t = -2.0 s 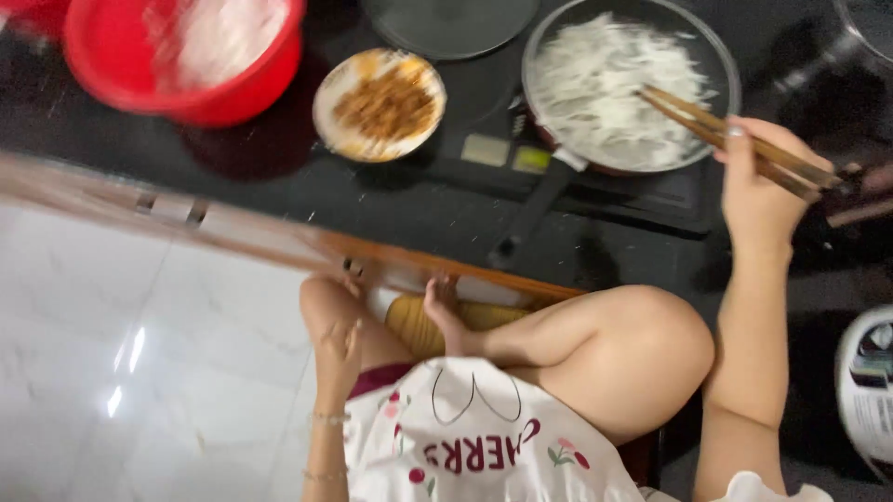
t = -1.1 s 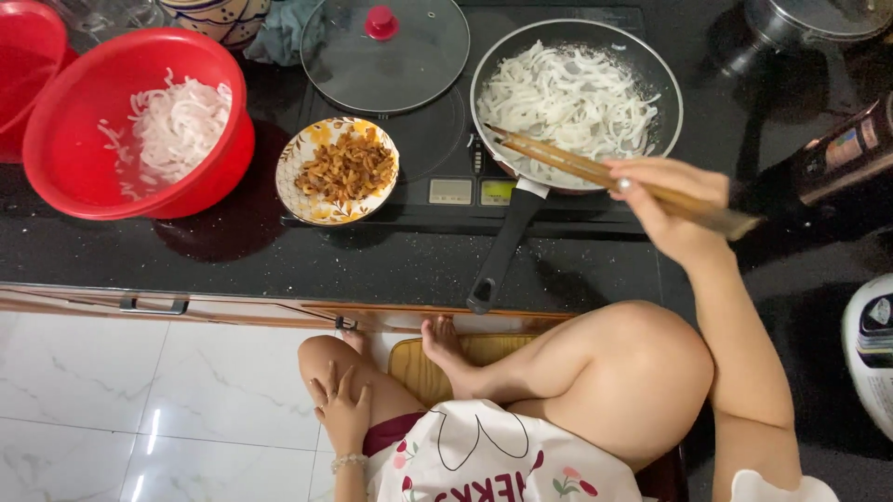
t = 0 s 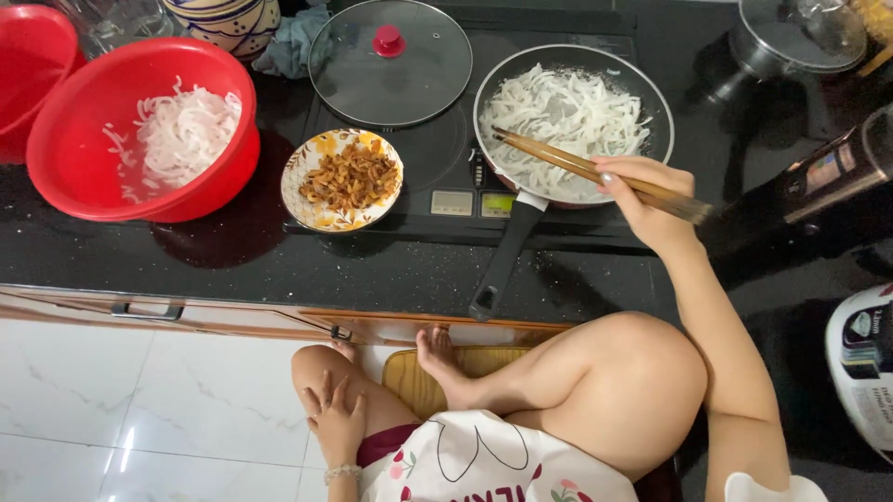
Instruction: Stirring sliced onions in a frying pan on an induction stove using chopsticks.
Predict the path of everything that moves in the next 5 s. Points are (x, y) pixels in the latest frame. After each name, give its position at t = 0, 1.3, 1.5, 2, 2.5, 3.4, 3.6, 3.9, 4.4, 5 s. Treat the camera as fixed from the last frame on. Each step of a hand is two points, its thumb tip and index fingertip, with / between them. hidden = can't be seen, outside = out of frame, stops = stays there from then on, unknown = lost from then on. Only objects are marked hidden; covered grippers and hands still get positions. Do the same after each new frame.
pair of wooden chopsticks: (600, 173) (620, 182) (619, 187) (677, 152) (632, 196) (633, 213) (640, 219) (701, 185) (657, 218) (706, 172)
right hand: (607, 172)/(597, 170) (622, 180)/(612, 179) (617, 186)/(608, 187) (678, 144)/(669, 141) (636, 185)/(625, 185) (632, 209)/(621, 208) (635, 210)/(625, 207) (696, 169)/(684, 174) (651, 206)/(638, 206) (709, 156)/(703, 157)

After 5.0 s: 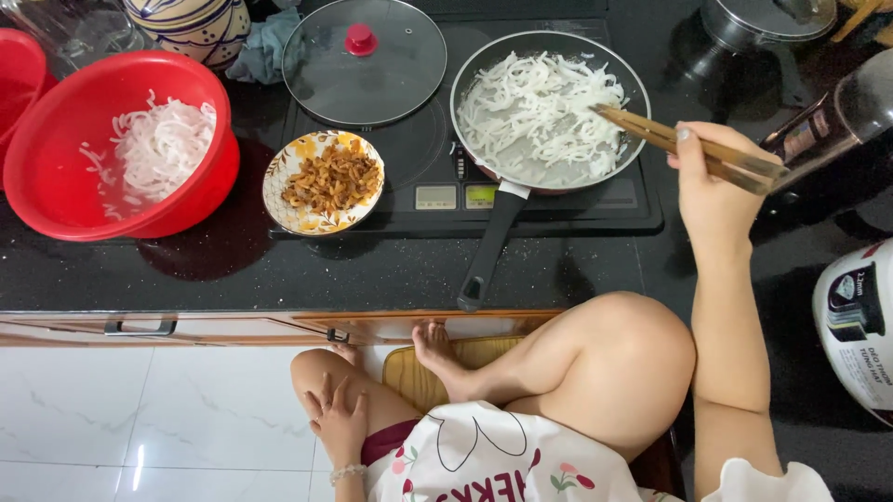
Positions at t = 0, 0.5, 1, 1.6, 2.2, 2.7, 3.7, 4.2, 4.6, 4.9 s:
pair of wooden chopsticks: (684, 144) (629, 152) (609, 144) (604, 139) (598, 146) (617, 128) hidden hidden hidden hidden
left hand: (363, 393)/(349, 378) (364, 394)/(347, 377) (363, 394)/(348, 378) (363, 393)/(348, 377) (363, 391)/(347, 377) (165, 415)/(167, 412) outside outside outside outside
right hand: (685, 128)/(680, 129) (626, 145)/(617, 144) (607, 151)/(598, 146) (604, 145)/(593, 140) (609, 146)/(599, 140) (578, 170)/(576, 158) (406, 335)/(421, 332) (413, 334)/(399, 339) (407, 349)/(382, 347) (400, 365)/(376, 352)

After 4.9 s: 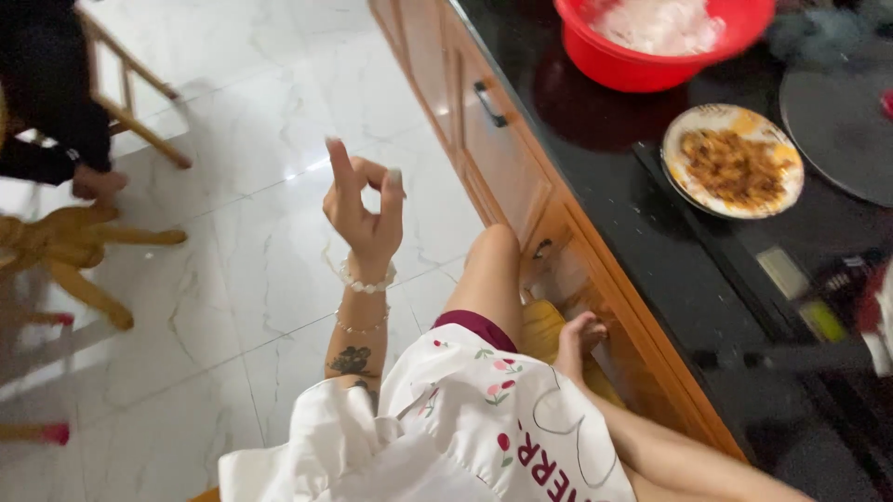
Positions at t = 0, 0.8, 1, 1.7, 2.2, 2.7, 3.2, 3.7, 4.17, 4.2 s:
left hand: (385, 172)/(320, 138) (524, 317)/(530, 300) (527, 307)/(532, 300) (535, 302)/(535, 297) stops
right hand: (568, 318)/(567, 291) outside outside outside outside outside outside outside outside outside

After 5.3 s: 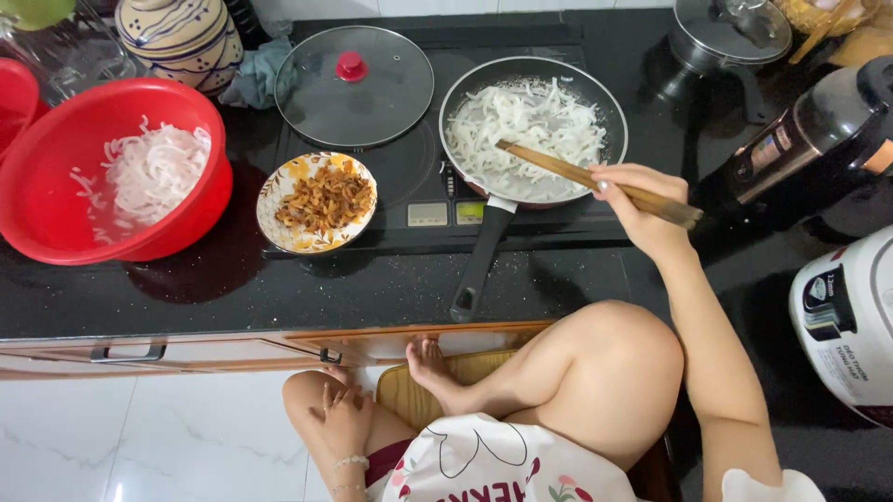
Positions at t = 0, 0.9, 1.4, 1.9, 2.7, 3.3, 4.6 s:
pair of wooden chopsticks: (597, 180) (632, 205) (620, 191) (641, 180) (598, 206) (603, 185) (568, 192)
left hand: (366, 399)/(362, 390) (366, 397)/(360, 392) (364, 397)/(357, 383) (362, 397)/(360, 390) (365, 396)/(359, 386) (366, 396)/(361, 389) outside
right hand: (604, 183)/(596, 182) (628, 203)/(618, 202) (620, 189)/(611, 186) (641, 176)/(631, 175) (603, 205)/(591, 203) (602, 186)/(595, 184) (572, 185)/(565, 188)

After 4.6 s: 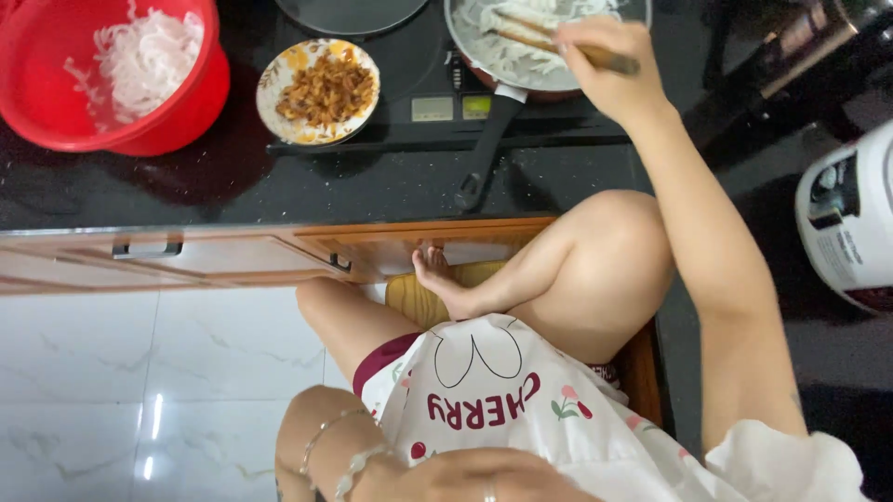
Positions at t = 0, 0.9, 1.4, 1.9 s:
pair of wooden chopsticks: (562, 43) (566, 31) (629, 6) (607, 10)
left hand: (415, 431)/(424, 459) (359, 294)/(337, 284) (341, 281)/(319, 272) (339, 280)/(318, 273)
right hand: (567, 33)/(559, 38) (575, 24)/(561, 18) outside (609, 1)/outside

